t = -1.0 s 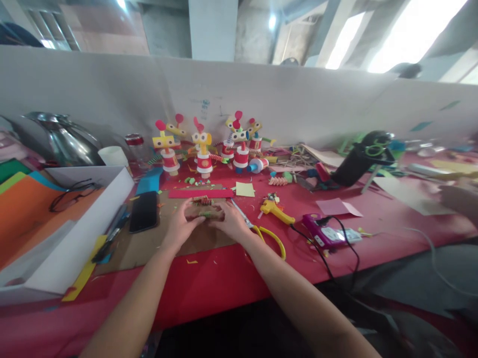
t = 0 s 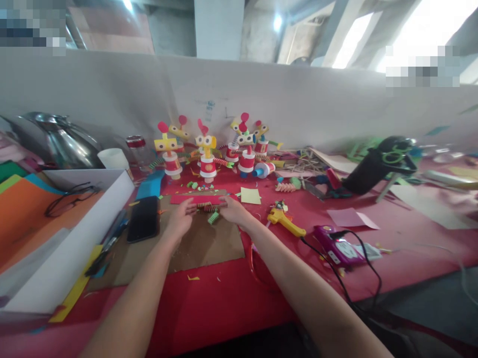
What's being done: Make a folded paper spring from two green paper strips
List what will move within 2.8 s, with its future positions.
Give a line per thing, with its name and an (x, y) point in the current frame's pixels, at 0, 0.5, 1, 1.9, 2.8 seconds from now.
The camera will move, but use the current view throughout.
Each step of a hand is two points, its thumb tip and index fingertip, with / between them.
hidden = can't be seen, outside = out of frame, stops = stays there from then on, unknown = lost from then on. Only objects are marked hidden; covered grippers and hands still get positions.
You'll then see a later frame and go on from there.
red and yellow paper spring: (202, 206) (204, 213) (211, 213) stops
left hand: (192, 215)/(195, 199) (201, 223)/(197, 210) unknown
right hand: (220, 211)/(216, 201) (222, 218)/(215, 207) (214, 223)/(214, 210) (218, 213)/(211, 198) (216, 221)/(216, 200)

